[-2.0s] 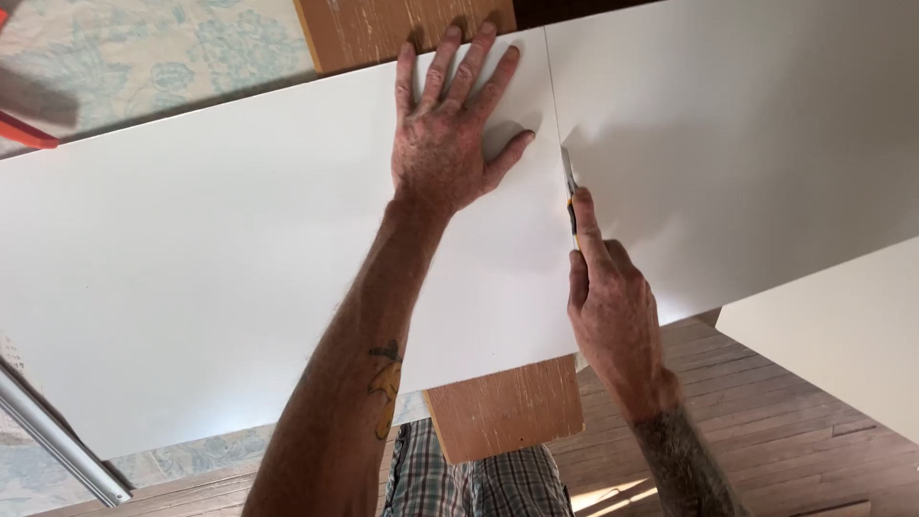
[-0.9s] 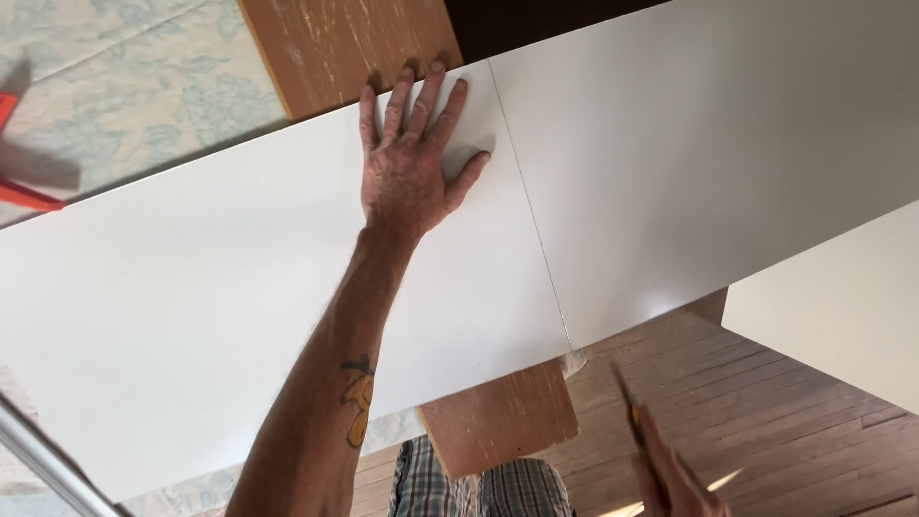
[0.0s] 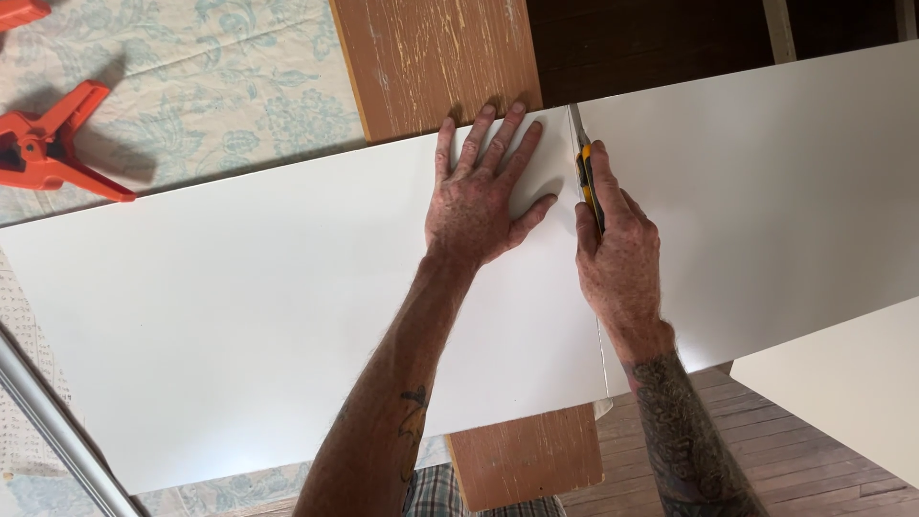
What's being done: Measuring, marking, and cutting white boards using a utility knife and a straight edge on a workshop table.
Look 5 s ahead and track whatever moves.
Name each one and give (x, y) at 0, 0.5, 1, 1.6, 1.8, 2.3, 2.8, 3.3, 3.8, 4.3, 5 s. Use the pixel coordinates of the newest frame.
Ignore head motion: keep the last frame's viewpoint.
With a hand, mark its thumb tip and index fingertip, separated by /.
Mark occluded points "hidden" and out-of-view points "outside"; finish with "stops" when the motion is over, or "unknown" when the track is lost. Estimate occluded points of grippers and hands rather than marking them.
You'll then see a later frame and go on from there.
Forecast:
yellow and black utility knife: (586, 169) (583, 167) (585, 191) (604, 315) (607, 359) (623, 448) (636, 278) (587, 165) (582, 163) (586, 210) (609, 372)
right hand: (586, 207)/(595, 147) (588, 201)/(590, 138) (592, 232)/(595, 168) (605, 356)/(615, 305) (612, 402)/(620, 351) (626, 493)/(629, 438) (629, 311)/(650, 261) (588, 202)/(600, 141) (585, 198)/(589, 138) (586, 247)/(597, 187) (611, 417)/(620, 367)

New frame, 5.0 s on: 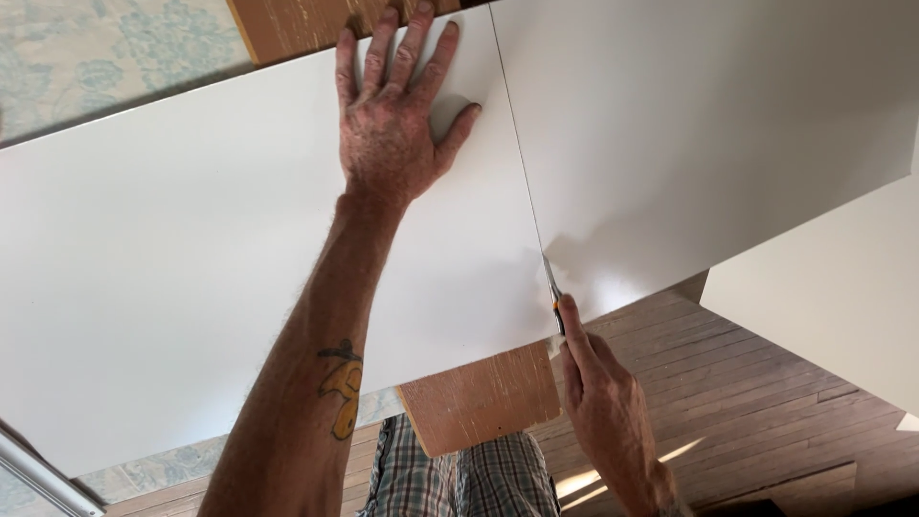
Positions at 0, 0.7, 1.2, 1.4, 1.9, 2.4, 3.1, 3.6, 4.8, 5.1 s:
yellow and black utility knife: (559, 309) (618, 414) (513, 76) (510, 71) (509, 75) (526, 158) (562, 329) (641, 367) (544, 90) (530, 66)
white board offcut: (725, 122) (725, 122) (725, 122) (725, 122) (725, 122) (725, 122) (725, 122) (725, 122) (546, 101) (545, 105)
left hand: (480, 100)/(452, 29) (482, 106)/(457, 26) (485, 108)/(455, 25) (483, 106)/(453, 25) (482, 104)/(453, 24) (482, 103)/(453, 25) (477, 101)/(452, 30) (475, 114)/(454, 45) (538, 30)/(508, 8) (541, 39)/(505, 22)
right hand: (563, 355)/(569, 302) (628, 448)/(623, 412) (515, 117)/(527, 44) (514, 115)/(523, 42) (519, 123)/(516, 46) (533, 198)/(536, 132) (569, 368)/(574, 323) (620, 364)/(616, 370) (534, 125)/(557, 50) (526, 108)/(545, 29)

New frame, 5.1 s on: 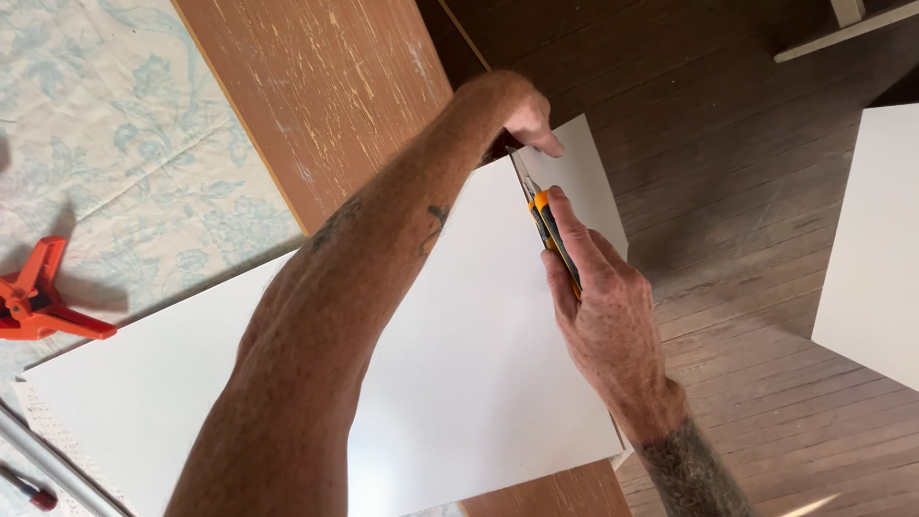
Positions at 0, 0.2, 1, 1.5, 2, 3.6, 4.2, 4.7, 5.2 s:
yellow and black utility knife: (546, 224) (541, 217) (552, 234) (572, 292) (621, 426) (561, 233) hidden hidden (815, 272)
white board offcut: (582, 201) (586, 196) (598, 207) (606, 215) (595, 233) (603, 215) (612, 237) (650, 133) outside
left hand: (566, 154)/(530, 131) (570, 162)/(536, 138) (568, 162)/(543, 134) (569, 159)/(538, 144) (564, 159)/(530, 140) (574, 178)/(552, 152) (580, 188)/(566, 178) (624, 88)/(600, 71) (89, 85)/(106, 68)
right hand: (547, 259)/(556, 192) (547, 254)/(549, 184) (570, 268)/(566, 198) (591, 331)/(590, 267) (641, 468)/(638, 413) (589, 272)/(569, 202) outside/(643, 480) unknown

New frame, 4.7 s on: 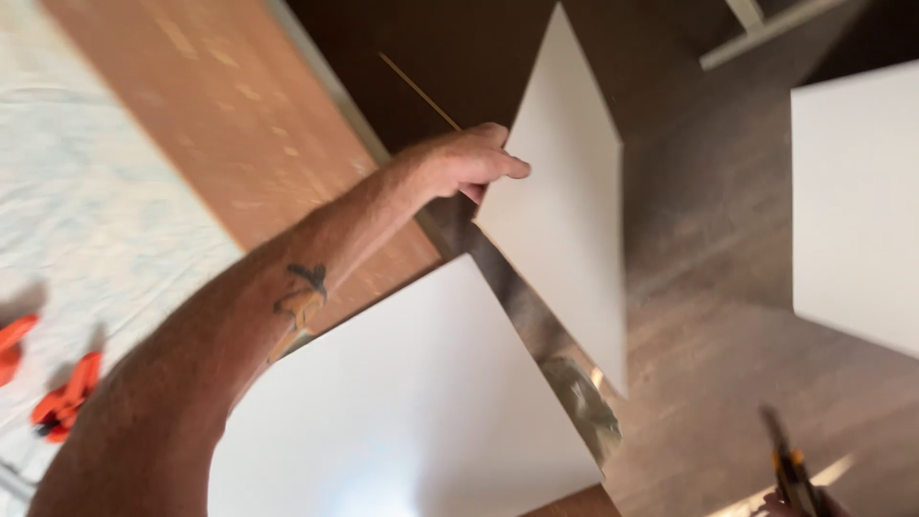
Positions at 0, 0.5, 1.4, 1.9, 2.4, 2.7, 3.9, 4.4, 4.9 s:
yellow and black utility knife: hidden (691, 307) (306, 237) stops
large white board: (359, 452) (359, 452) (345, 455) (358, 444) (350, 471) (350, 472) (409, 480) (389, 512) (462, 412)
white board offcut: (563, 201) (228, 113) (144, 145) stops
long metal straight edge: (39, 495) (39, 495) (39, 495) (60, 508) (51, 510) (12, 516) outside stops
left hand: (532, 174)/(517, 155) (126, 268)/(134, 246) outside outside outside outside outside outside outside

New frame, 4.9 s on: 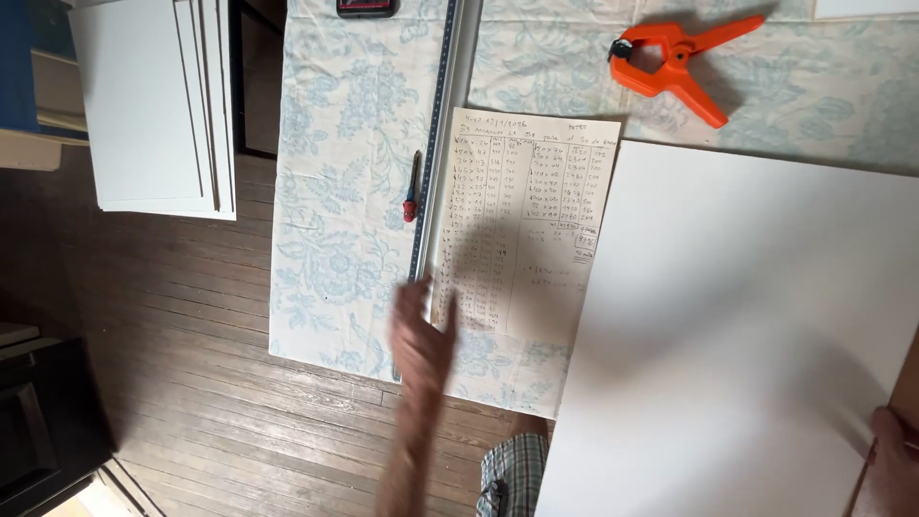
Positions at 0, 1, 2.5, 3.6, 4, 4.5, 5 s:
large white board: (732, 366) (728, 344) stops
pencil with red end: (412, 188) (583, 286) (774, 268) (780, 242) (791, 239) (811, 239) (798, 240)
left hand: (457, 288)/(436, 272) (583, 317)/(583, 308) (576, 247)/(582, 202) (674, 322)/(686, 279) stops
right hand: (880, 413)/(878, 421) (574, 311)/(568, 289) (747, 257)/(734, 247) (743, 222)/(747, 217) (755, 220)/(755, 214) (768, 225)/(770, 212) (760, 232)/(762, 225)

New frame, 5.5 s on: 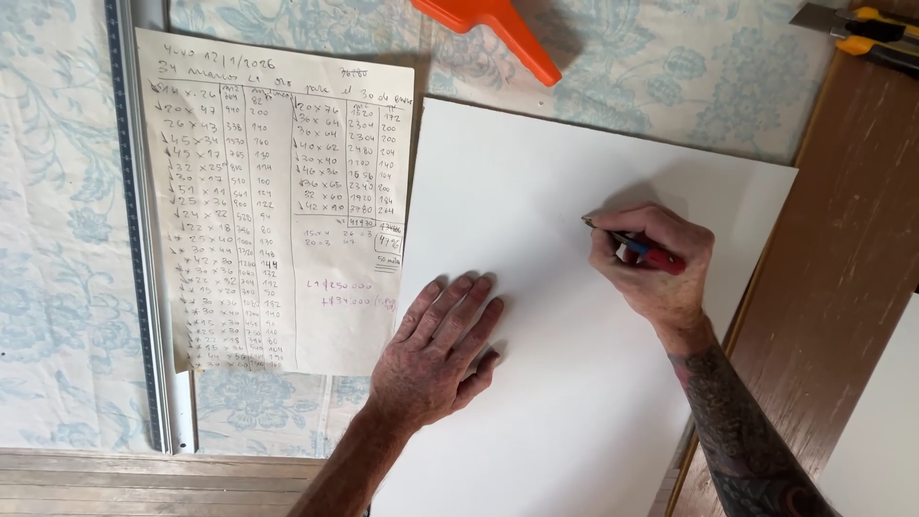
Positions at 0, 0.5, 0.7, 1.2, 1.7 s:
pencil with red end: (636, 247) (635, 248) (643, 245) (646, 246) (453, 176)
left hand: (500, 350)/(503, 303) (500, 349)/(502, 303) (501, 349)/(503, 303) (500, 350)/(501, 303) (484, 355)/(476, 309)
right hand: (601, 231)/(600, 230) (601, 235)/(597, 232) (607, 230)/(603, 228) (609, 231)/(606, 229) (416, 160)/(415, 151)

